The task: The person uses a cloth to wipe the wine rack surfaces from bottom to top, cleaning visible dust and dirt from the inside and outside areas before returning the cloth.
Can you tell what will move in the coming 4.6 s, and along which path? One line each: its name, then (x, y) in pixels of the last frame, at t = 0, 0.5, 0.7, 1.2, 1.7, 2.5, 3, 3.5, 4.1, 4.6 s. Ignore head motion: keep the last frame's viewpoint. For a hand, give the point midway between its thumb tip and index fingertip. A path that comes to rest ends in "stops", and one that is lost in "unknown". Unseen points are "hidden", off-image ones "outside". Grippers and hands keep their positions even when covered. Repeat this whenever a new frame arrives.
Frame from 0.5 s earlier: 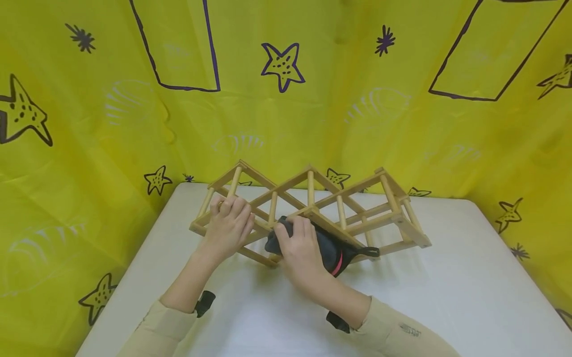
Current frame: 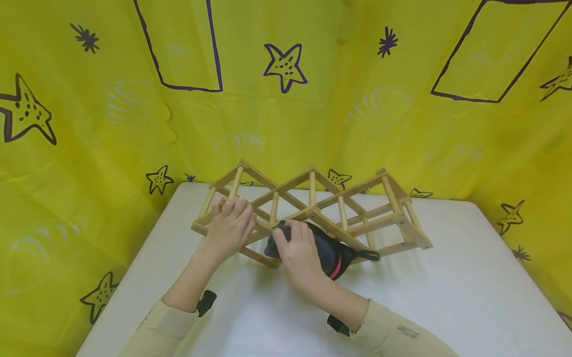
black cloth with pink stripe: (318, 251) (317, 252) (322, 247) (322, 250) (315, 252) (315, 251) (329, 254) (366, 260) (414, 281) (440, 313)
left hand: (255, 214) (255, 214) (256, 214) (256, 214) (256, 214) (257, 215) (261, 211) (265, 204) stops
right hand: (286, 242) (284, 242) (289, 237) (289, 239) (281, 242) (283, 241) (296, 245) (335, 251) (384, 264) (415, 277)

